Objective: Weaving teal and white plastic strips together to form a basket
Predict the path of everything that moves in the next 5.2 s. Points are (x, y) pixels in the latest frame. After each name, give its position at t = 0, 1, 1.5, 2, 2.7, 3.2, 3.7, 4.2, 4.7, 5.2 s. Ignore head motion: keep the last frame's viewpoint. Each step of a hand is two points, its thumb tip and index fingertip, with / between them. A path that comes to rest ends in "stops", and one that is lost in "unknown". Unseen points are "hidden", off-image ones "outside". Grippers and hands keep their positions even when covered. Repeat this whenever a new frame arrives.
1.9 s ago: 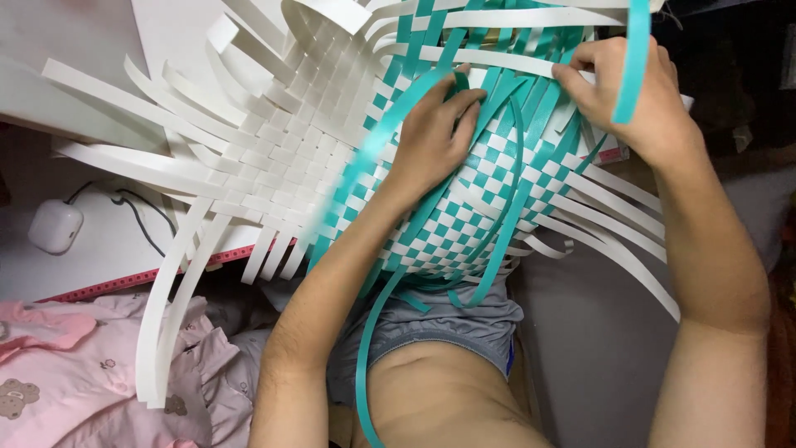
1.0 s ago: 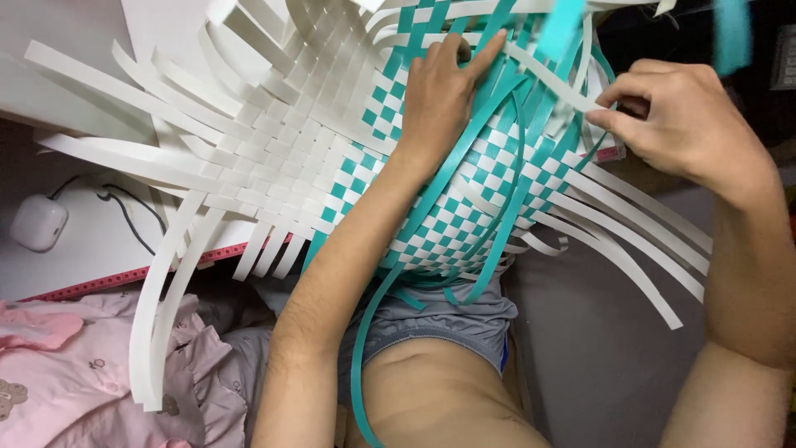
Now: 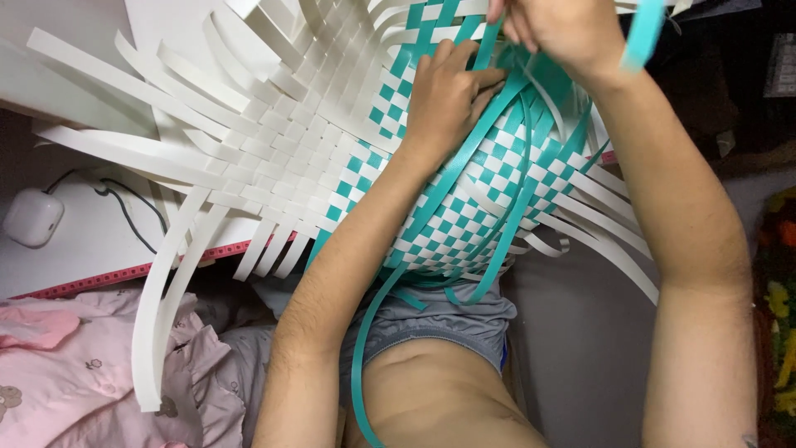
white plastic strip: (510, 25) (484, 6) (464, 16) (435, 20) (445, 28) (457, 37) (472, 36) (489, 34) (515, 28) (514, 32)
left hand: (500, 81)/(504, 73) (499, 85)/(506, 74) (510, 88)/(503, 83) (503, 84)/(499, 81) (502, 81)/(502, 80) (508, 81)/(502, 88) (508, 85)/(503, 89) (508, 85)/(511, 47) (514, 85)/(509, 29) (515, 84)/(507, 33)
right hand: outside/(519, 37) (490, 21)/(504, 21) (491, 10)/(506, 23) (458, 27)/(483, 32) (497, 31)/(496, 26) (500, 39)/outside (503, 46)/(484, 3) (538, 55)/(532, 27) (517, 34)/(530, 37) (526, 45)/(530, 38)

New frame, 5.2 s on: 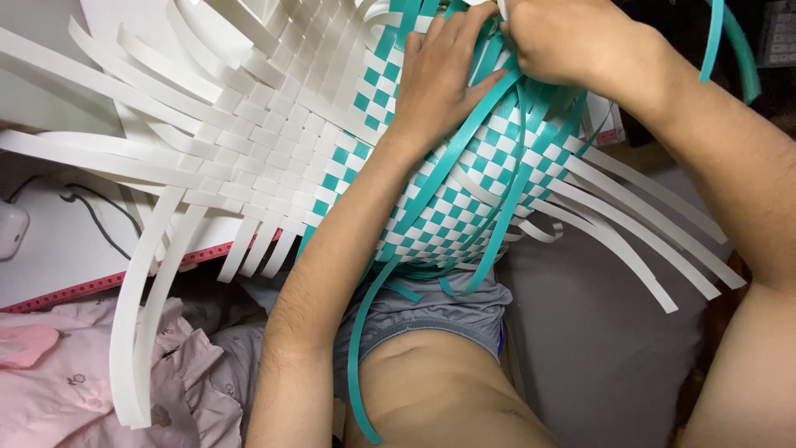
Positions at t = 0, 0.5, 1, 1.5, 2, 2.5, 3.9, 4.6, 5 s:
teal and white woven basket: (361, 134) (358, 136) (358, 136) (369, 130) (379, 124) stops
white plastic strip: (502, 10) (508, 19) (527, 31) (549, 44) (574, 59) (574, 59) (580, 67) (591, 90) (615, 86)
left hand: (505, 67)/(496, 11) (501, 65)/(497, 34) (470, 19)/outside (490, 3)/outside (510, 18)/(537, 5) (526, 30)/(534, 21) (527, 37)/(539, 22) (522, 41)/(572, 19) (520, 52)/(556, 28)
right hand: (515, 24)/(519, 17) (514, 33)/(529, 4) (513, 33)/outside unknown

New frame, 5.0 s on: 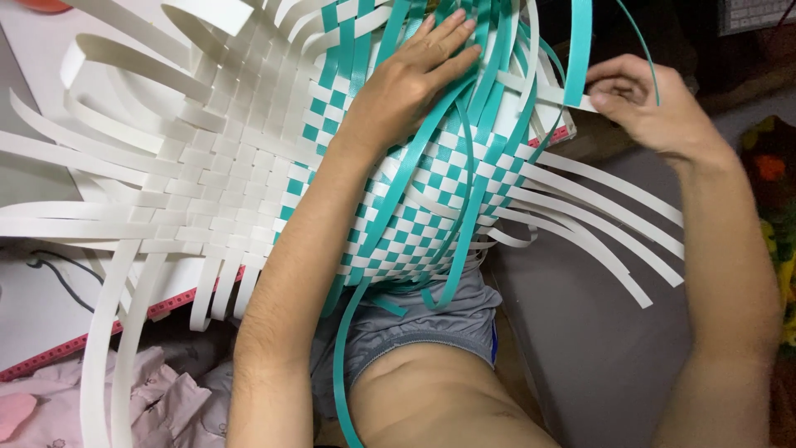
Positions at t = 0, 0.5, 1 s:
white plastic strip: (547, 93) (586, 132) (581, 148)
left hand: (453, 70)/(480, 46) (397, 40)/(410, 15) (437, 62)/(431, 12)
right hand: (589, 105)/(584, 84) (627, 142)/(620, 127) (608, 160)/(599, 147)

